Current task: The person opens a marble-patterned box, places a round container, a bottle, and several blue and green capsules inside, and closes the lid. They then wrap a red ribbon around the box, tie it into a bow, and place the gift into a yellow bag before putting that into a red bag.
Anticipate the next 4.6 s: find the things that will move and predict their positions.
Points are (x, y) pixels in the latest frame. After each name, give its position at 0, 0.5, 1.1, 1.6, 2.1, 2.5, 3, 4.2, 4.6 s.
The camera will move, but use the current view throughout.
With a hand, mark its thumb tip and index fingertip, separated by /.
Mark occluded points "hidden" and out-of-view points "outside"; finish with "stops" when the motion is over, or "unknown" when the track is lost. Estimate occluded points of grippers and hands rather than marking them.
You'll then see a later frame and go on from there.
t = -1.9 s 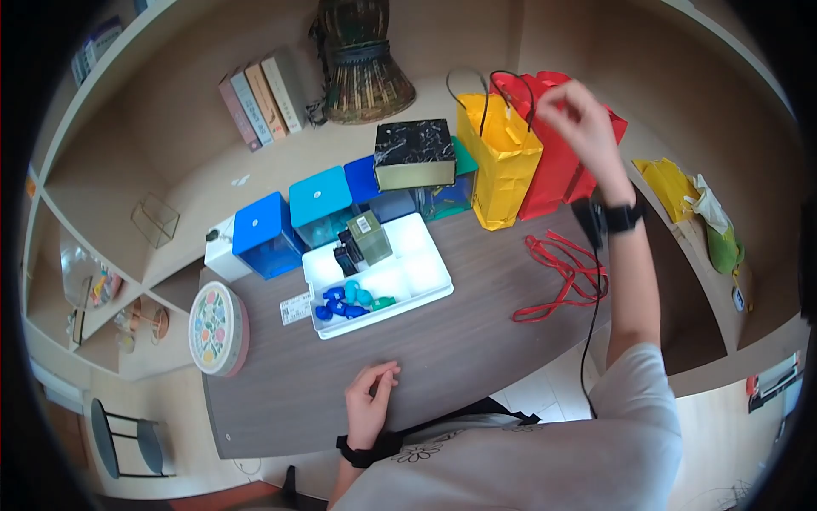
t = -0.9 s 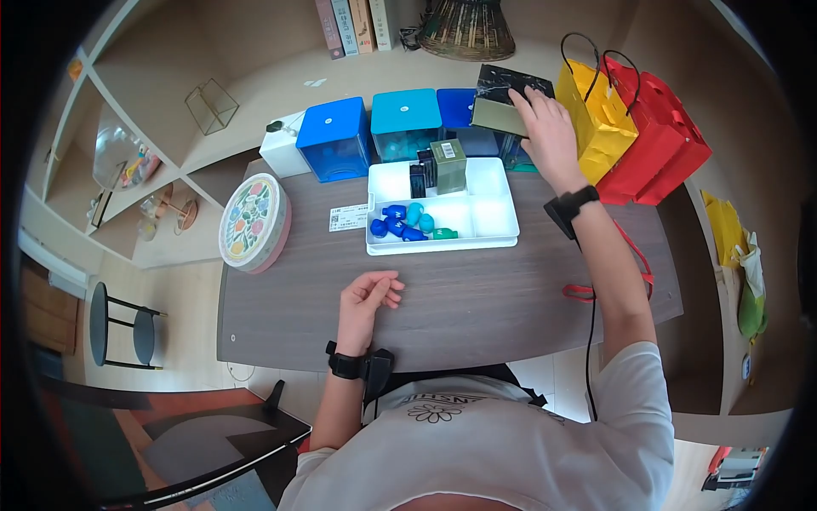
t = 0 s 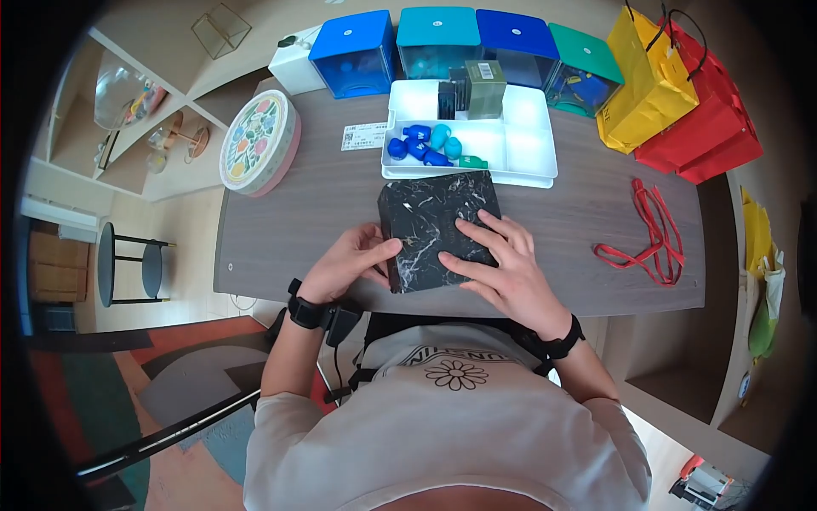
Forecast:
black marble-patterned gift box: (439, 231) (421, 215) (450, 228) (454, 223) stops
left hand: (398, 239)/(397, 243) (373, 188)/(372, 187) (400, 200)/(381, 219) (410, 194)/(408, 214) stops
right hand: (464, 289)/(443, 263) (449, 298)/(460, 197) (566, 238)/(535, 266) (476, 258)/(482, 202) (465, 256)/(472, 195) (467, 252)/(473, 198) (469, 248)/(473, 200) (534, 231)/(516, 196) (534, 238)/(516, 202)

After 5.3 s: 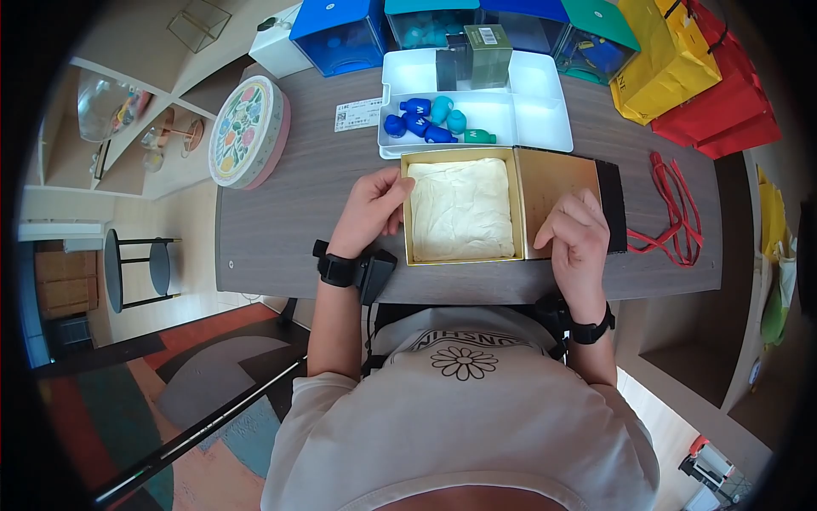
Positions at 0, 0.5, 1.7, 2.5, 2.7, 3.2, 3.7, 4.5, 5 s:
slim dark blue cartons: (451, 61) (451, 61) (453, 63) (449, 170) (449, 208) (451, 213) (379, 189) (425, 204) (478, 213)
olive green carton: (486, 55) (486, 55) (486, 55) (486, 55) (490, 61) (503, 46) (460, 215) (435, 259) (435, 259)
left hand: (410, 178)/(416, 196) (404, 205)/(408, 174) (460, 76)/(463, 28) (456, 155)/(451, 117) (463, 194)/(449, 162) (461, 206)/(452, 164) (372, 176)/(370, 121) (430, 191)/(413, 129) (491, 207)/(467, 152)
right hand: (552, 228)/(546, 239) (515, 240)/(487, 212) (527, 249)/(515, 222) (522, 63)/(514, 37) (500, 59)/(490, 32) (521, 28)/outside (452, 174)/(464, 173) (445, 237)/(442, 146) (465, 224)/(473, 153)

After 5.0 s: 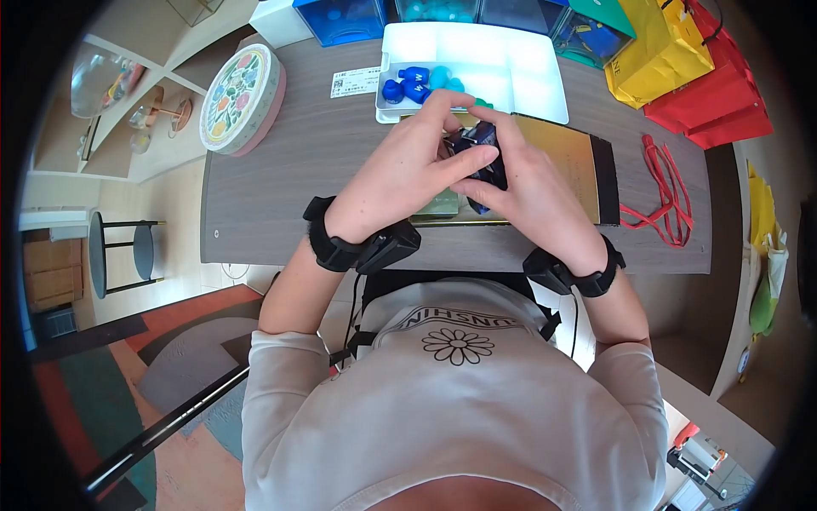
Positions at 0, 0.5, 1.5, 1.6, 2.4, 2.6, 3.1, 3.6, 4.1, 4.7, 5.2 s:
olive green carton: (440, 204) (442, 178) (445, 180) (447, 179) (455, 175) stops
teal capsule bottle: (454, 87) (454, 87) (454, 87) (454, 87) (462, 85) (461, 86) (460, 127) (466, 128) stops
green capsule bottle: (483, 105) (483, 105) (483, 105) (483, 105) (483, 105) (483, 105) (483, 105) (483, 104) (484, 104) (465, 80) (475, 114)
blue capsule bottle: (392, 91) (392, 91) (392, 91) (392, 91) (394, 92) (394, 91) (411, 80) (488, 119) (483, 136) stops
left hand: (493, 158)/(469, 110) (438, 217)/(449, 133) (451, 217)/(460, 142) (457, 216)/(463, 146) (387, 88)/(389, 71) (389, 89)/(388, 77) (404, 80)/(401, 65) (480, 115)/(485, 103) (476, 132)/(480, 122) (421, 80)/(421, 65) (421, 93)/(421, 74)
right hand: (465, 178)/(475, 108) (463, 176)/(473, 111) (480, 191)/(485, 172) (479, 193)/(482, 173) (465, 79)/(462, 64) (472, 86)/(474, 76) (466, 122)/(459, 110) (502, 84)/(498, 74) (478, 97)/(461, 91) (475, 90)/(469, 73) (506, 131)/(504, 131)

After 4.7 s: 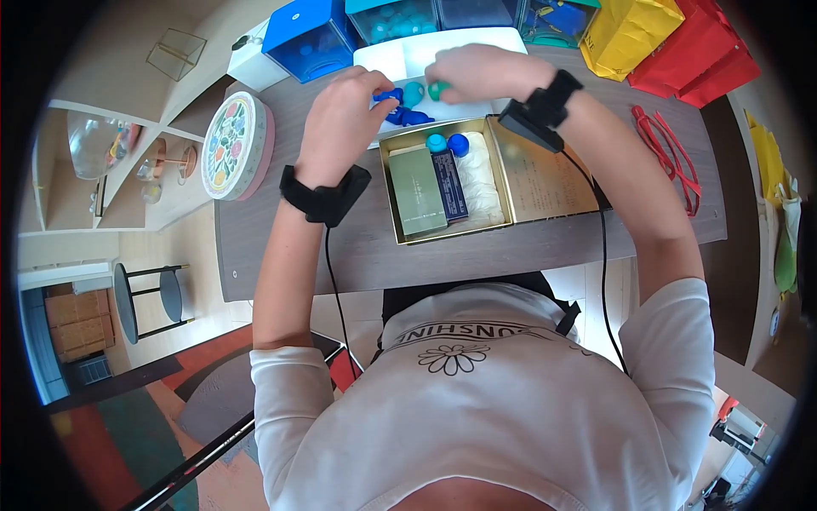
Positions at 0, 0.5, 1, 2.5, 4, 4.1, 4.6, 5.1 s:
teal capsule bottle: (412, 93) (412, 93) (412, 93) (412, 93) (473, 131) (485, 167) (475, 204) (475, 203)
green capsule bottle: (438, 91) (451, 124) (467, 170) (472, 159) stops
blue capsule bottle: (394, 115) (398, 118) (396, 111) (476, 190) (469, 180) stops
blue capsule bottle: (392, 97) (392, 97) (392, 97) (392, 97) (392, 97) (387, 97) (395, 99) (459, 136)
left hand: (390, 102)/(388, 87) (397, 113)/(393, 94) (397, 117)/(395, 102) (460, 158)/(453, 150) (373, 111)/(372, 94) (378, 111)/(377, 92) (384, 109)/(386, 95) (444, 136)/(450, 118)
right hand: (449, 99)/(440, 83) (478, 137)/(477, 137) (471, 156)/(466, 153) (480, 195)/(482, 181) (476, 106)/(481, 100) (494, 150)/(496, 137) (492, 202)/(492, 192) (470, 155)/(465, 117)

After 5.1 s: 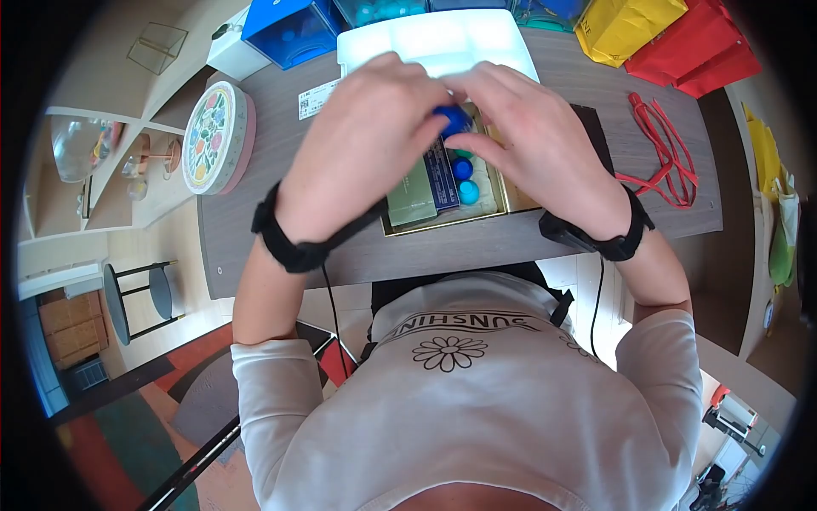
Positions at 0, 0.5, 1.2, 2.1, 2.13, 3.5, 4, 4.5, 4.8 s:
blue capsule bottle: (451, 120) (490, 176) (477, 183) (481, 179) (481, 179) (481, 179) (481, 179) hidden hidden
blue capsule bottle: (407, 102) (407, 102) (407, 102) (418, 101) (418, 101) (470, 129) (465, 118) hidden hidden
left hand: (434, 120)/(441, 100) (462, 195)/(461, 175) (464, 196)/(462, 185) (411, 106)/(410, 99) (410, 106)/(409, 98) (423, 105)/(423, 74) (335, 164)/(336, 148) (294, 192)/(312, 172) (313, 199)/(343, 180)
right hand: (462, 140)/(458, 100) (496, 193)/(495, 167) (487, 186)/(492, 177) (489, 117)/(490, 107) (487, 116)/(488, 105) (477, 128)/(474, 120) (552, 244)/(533, 239) (516, 222)/(513, 193) (499, 211)/(511, 158)

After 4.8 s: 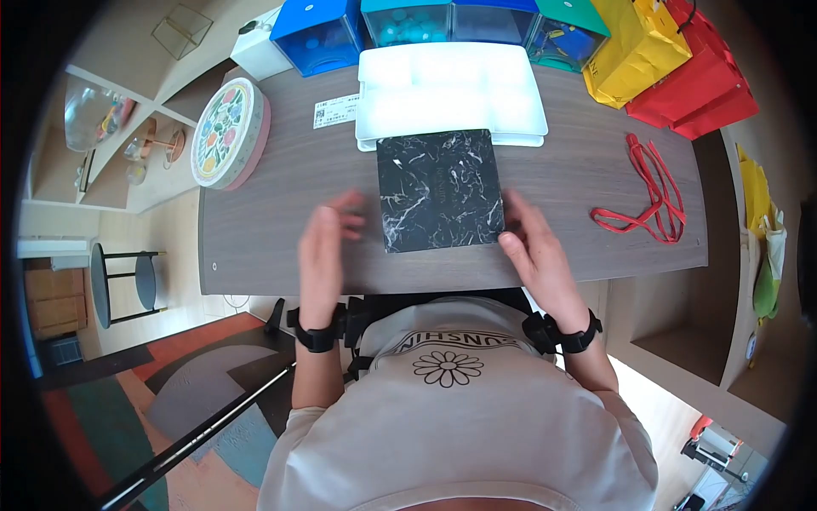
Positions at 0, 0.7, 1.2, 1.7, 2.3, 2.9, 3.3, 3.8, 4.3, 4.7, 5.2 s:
red ribbon: (652, 197) (664, 176) (699, 208) (346, 147) (410, 153) (371, 175) outside (433, 188) (450, 169) (462, 156) (412, 204)
left hand: (325, 206)/(353, 192) (333, 214)/(331, 192) (458, 186)/(458, 101) (198, 11)/(230, 3) (338, 400)/(355, 284) (282, 222)/(261, 70) (225, 154)/(226, 153) (208, 192)/(206, 143) unknown
right hand: (497, 236)/(513, 188) (657, 184)/(674, 177) (613, 140)/(606, 145) (688, 11)/(672, 0) (564, 50)/(560, 43) (524, 59)/(519, 47) unknown

